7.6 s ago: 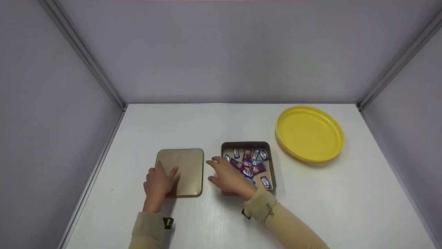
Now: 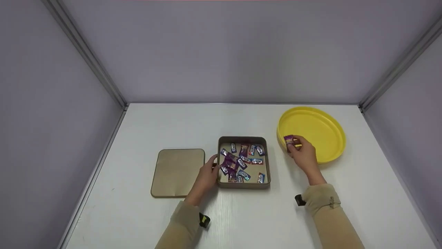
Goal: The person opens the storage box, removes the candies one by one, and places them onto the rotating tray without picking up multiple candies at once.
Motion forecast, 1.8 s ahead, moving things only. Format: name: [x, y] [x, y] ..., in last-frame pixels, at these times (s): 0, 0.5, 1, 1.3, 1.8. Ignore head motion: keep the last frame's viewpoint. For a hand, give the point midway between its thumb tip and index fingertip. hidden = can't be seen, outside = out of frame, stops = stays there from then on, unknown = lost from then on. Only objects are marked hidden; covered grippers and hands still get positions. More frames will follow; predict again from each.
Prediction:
purple wrapped candy: [289, 142] [302, 142] [298, 139] stops
right hand: [289, 141] [303, 141] [301, 140] [293, 140] [259, 153]

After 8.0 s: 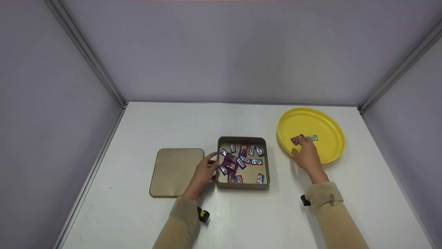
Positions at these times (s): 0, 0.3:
right hand: [293, 144] [275, 148]

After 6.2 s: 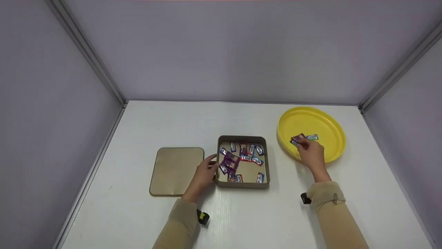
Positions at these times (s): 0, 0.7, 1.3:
dark blue wrapped candy: [295, 143] [305, 150] [305, 150]
right hand: [296, 143] [309, 145] [271, 149]

